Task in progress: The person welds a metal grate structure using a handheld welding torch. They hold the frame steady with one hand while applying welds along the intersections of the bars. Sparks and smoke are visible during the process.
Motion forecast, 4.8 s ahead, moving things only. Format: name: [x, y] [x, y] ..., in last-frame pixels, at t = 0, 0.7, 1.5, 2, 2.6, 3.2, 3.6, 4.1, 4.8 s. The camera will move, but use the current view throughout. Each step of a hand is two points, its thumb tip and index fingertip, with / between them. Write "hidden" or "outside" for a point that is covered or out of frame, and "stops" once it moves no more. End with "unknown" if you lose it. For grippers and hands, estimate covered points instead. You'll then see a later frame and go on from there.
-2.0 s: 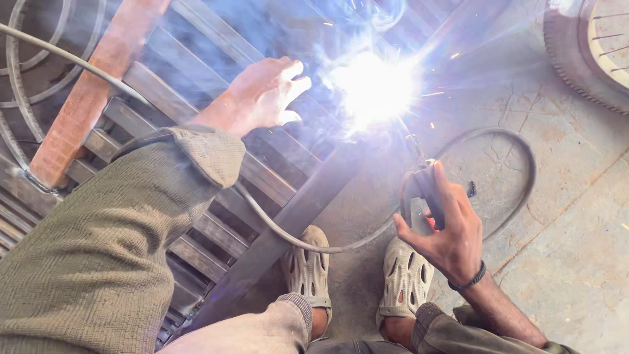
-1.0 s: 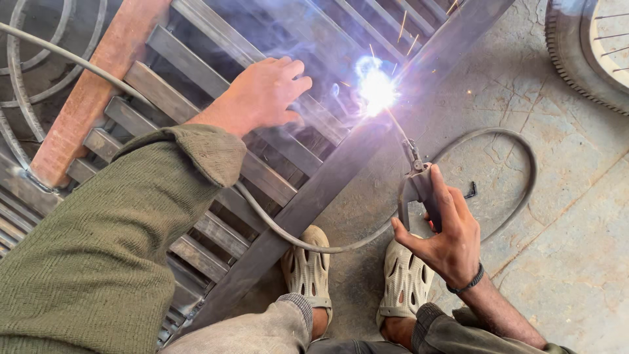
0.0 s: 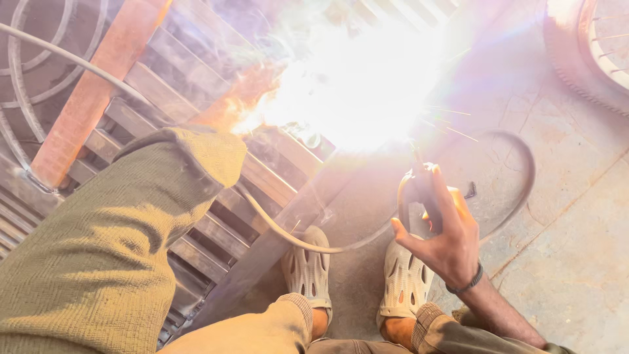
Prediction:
right hand: [398, 223]/[439, 167] [395, 222]/[433, 166] [394, 221]/[433, 164] [395, 220]/[435, 164] [393, 221]/[430, 162] stops

